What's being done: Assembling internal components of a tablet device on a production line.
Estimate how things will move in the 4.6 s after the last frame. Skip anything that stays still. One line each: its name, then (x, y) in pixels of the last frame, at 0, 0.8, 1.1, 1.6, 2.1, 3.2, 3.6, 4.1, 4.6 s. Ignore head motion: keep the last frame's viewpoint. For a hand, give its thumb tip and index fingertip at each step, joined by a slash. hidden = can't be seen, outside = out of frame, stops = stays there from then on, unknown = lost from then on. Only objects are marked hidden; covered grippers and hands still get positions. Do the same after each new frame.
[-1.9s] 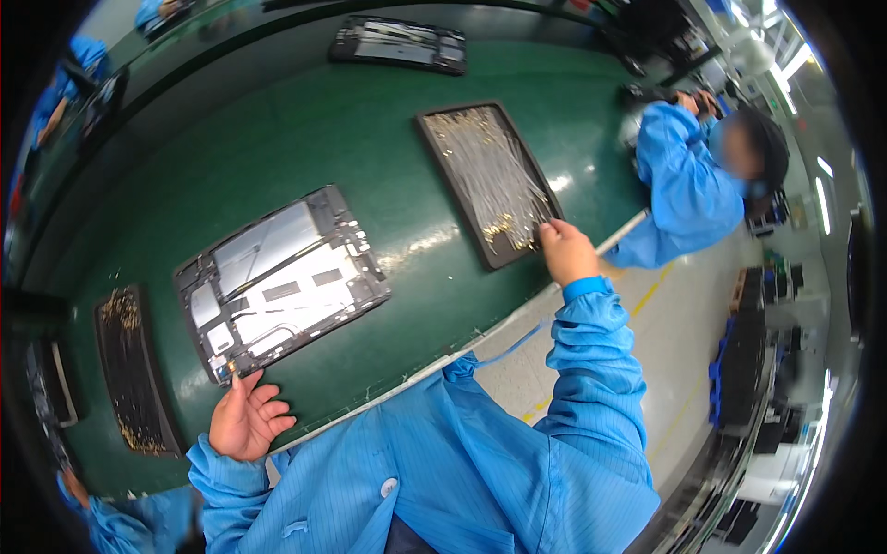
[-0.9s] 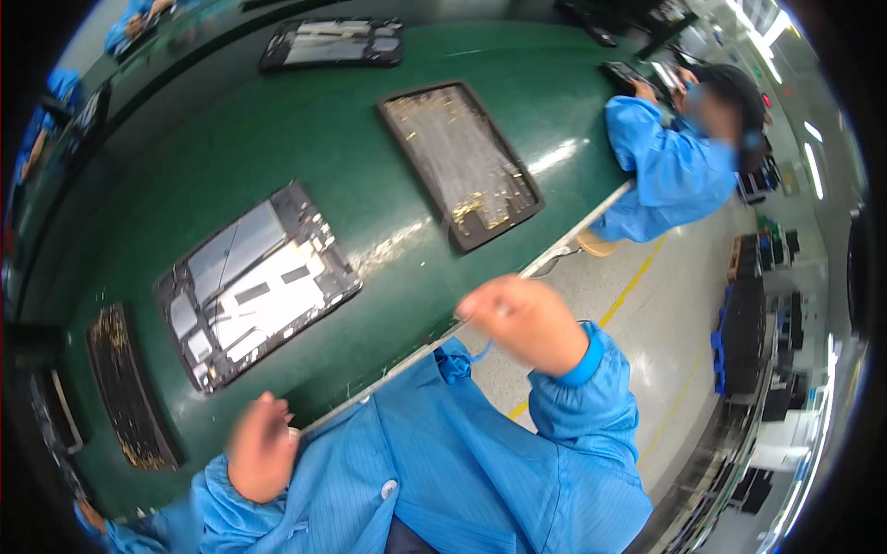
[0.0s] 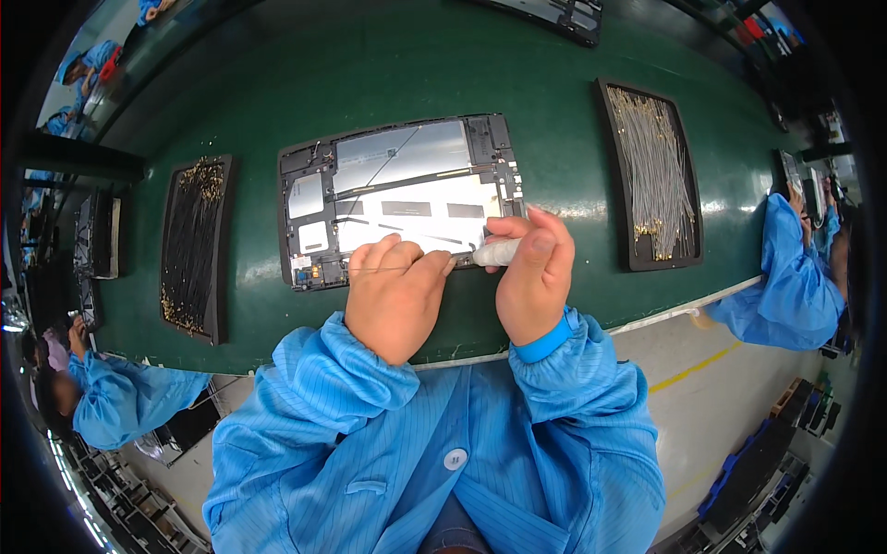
open tablet chassis: (399, 201) (399, 201) (397, 196) (394, 237) (210, 34) (165, 83) stops
open tablet chassis: (547, 14) (547, 14) (547, 14) (547, 14) hidden (410, 7) (374, 7) (368, 70) (356, 178)
white pen-shaped tool: (499, 252) hidden hidden (505, 342) (314, 73) (447, 49) (409, 48) (401, 151) (384, 374)
thin grey antenna cable: (395, 269) hidden hidden hidden (204, 44) (168, 83) (168, 83) hidden hidden
left hand: (440, 273)/(442, 258) (403, 265)/(410, 248) (249, 195)/(240, 178) (251, 229)/(269, 227) (289, 225)/(279, 227) (302, 229)/(280, 231) (301, 226)/(279, 227) (301, 224)/(276, 224) (290, 233)/(312, 214)
right hand: (535, 235)/(526, 210) (407, 238)/(420, 234) (509, 179)/(503, 167) (457, 287)/(458, 317) outside/(277, 27) (428, 13)/(441, 25) (401, 2)/(404, 20) (387, 91)/(381, 118) (337, 318)/(339, 325)

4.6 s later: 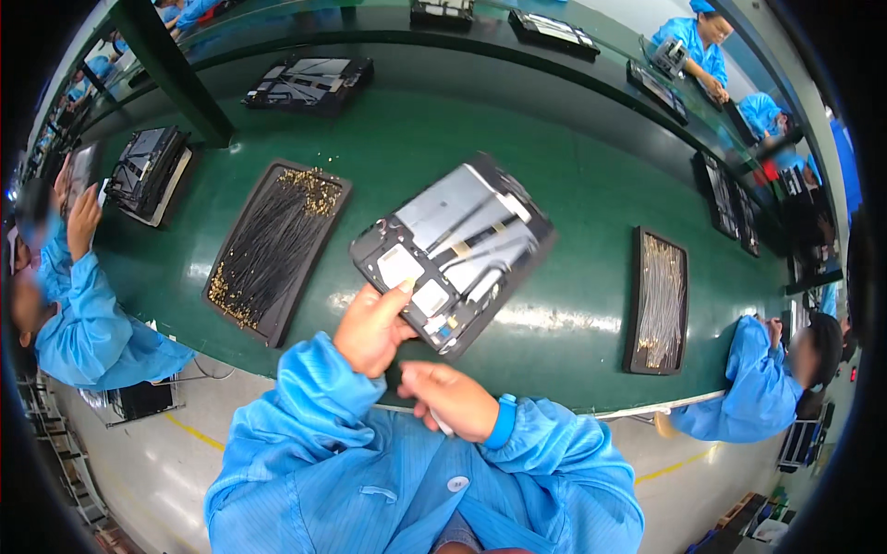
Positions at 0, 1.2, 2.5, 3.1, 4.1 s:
open tablet chassis: (452, 253) (488, 285) stops
white pen-shaped tool: (441, 421) (462, 347) hidden (481, 427) (474, 332)
thin black antenna cable: hidden hidden hidden (358, 372) (365, 335)
left hand: (409, 283)/(425, 274) (342, 323)/(325, 316) (424, 341)/(425, 333) (433, 398)/(439, 384) (431, 344)/(442, 332)
right hand: (418, 366)/(403, 372) (433, 310)/(425, 298) (479, 387)/(468, 387) (452, 394)/(442, 405) (495, 323)/(498, 308)

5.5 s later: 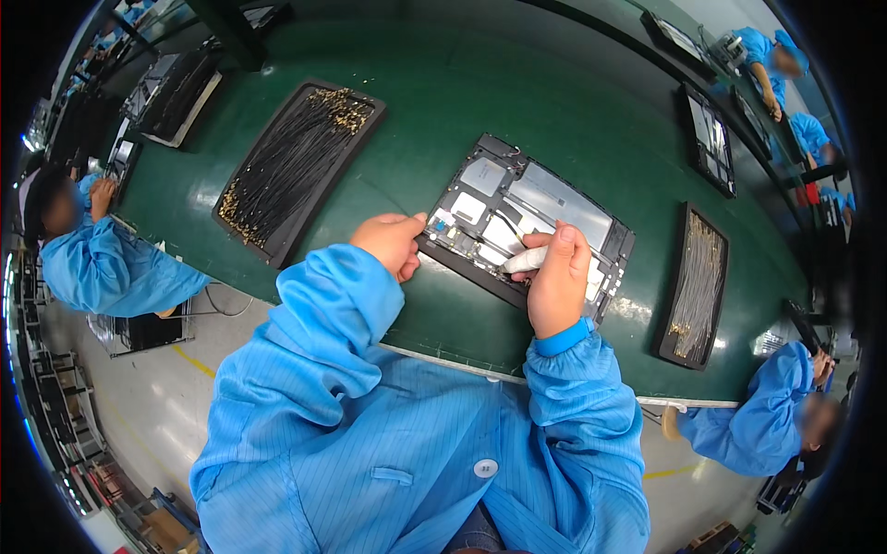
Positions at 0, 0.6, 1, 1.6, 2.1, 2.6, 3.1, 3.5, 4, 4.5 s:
white pen-shaped tool: (527, 259) (524, 259) (517, 269) (513, 273) hidden hidden hidden hidden hidden hidden
thin black antenna cable: (413, 222) (469, 239) (477, 234) (493, 225) (474, 214) (483, 216) (522, 227) stops
thin grey antenna cable: hidden hidden hidden hidden hidden hidden hidden (690, 349) (672, 344) (555, 370)
left hand: (422, 217)/(419, 230) (446, 292)/(445, 280) (450, 289)/(449, 278) (441, 275)/(442, 281) (447, 254)/(442, 283) (453, 255)/(444, 283) (440, 242)/(433, 274) (446, 250)/(436, 277) (437, 253)/(430, 270) (488, 373)/(519, 351)
right hand: (567, 229)/(551, 222) (561, 225)/(548, 219) (507, 225)/(501, 219) (505, 225)/(506, 223) (474, 221)/(487, 205) (476, 219)/(479, 213) (683, 344)/(687, 346) (688, 364)/(681, 372) (664, 369)/(657, 369) (588, 405)/(582, 401)

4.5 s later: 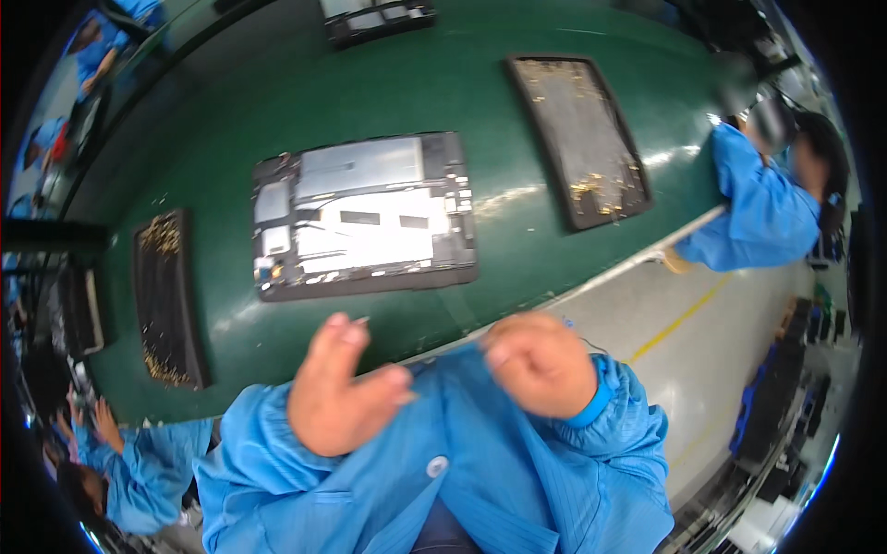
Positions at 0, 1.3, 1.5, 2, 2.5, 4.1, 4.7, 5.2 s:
open tablet chassis: (363, 212) (363, 212) (363, 212) (362, 218) (283, 166) (125, 139) stops
open tablet chassis: (377, 17) (377, 17) (377, 17) (377, 17) (377, 17) (289, 159) (362, 248) (358, 245)
white pen-shaped tool: hidden (425, 261) (433, 264) (516, 277) (364, 263) hidden (508, 269) (509, 262)
thin grey antenna cable: (450, 330) (315, 265) (314, 263) (333, 260) (242, 183) hidden hidden hidden
left hand: (384, 376)/(379, 347) (388, 284)/(392, 271) (386, 285)/(387, 272) (242, 248)/(244, 252) (218, 230)/(257, 209) (188, 159)/(209, 149) (251, 217)/(270, 223) (245, 228)/(268, 234)
right hand: (500, 350)/(497, 346) (447, 242)/(441, 240) (400, 255)/(411, 264) (494, 217)/(491, 218) (327, 188)/(335, 225) (455, 196)/(455, 184) (479, 293)/(487, 219) (479, 288)/(486, 220)

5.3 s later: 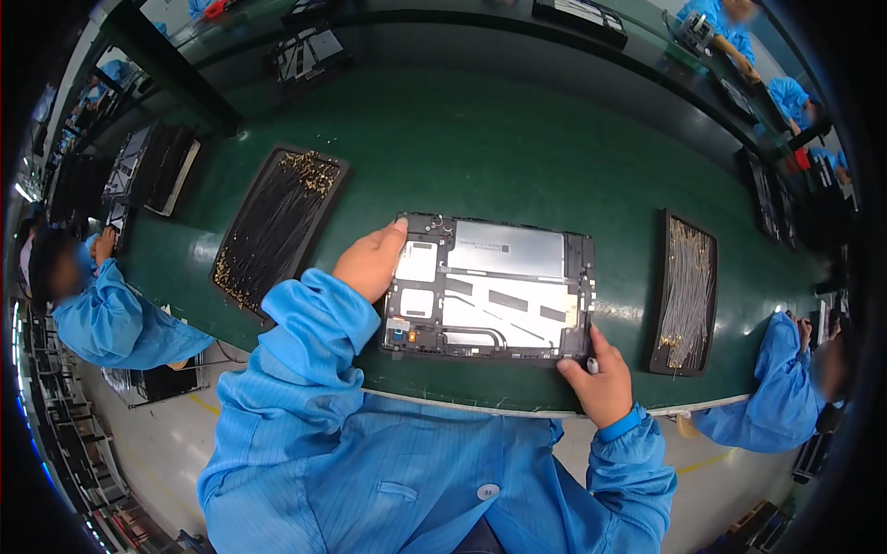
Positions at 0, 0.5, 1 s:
white pen-shaped tool: (592, 364) (581, 389) (494, 398)
left hand: (402, 223)/(404, 230) (384, 174)/(366, 163) (286, 193)/(280, 198)
right hand: (559, 374)/(589, 333) (559, 380)/(585, 357) (474, 389)/(486, 360)

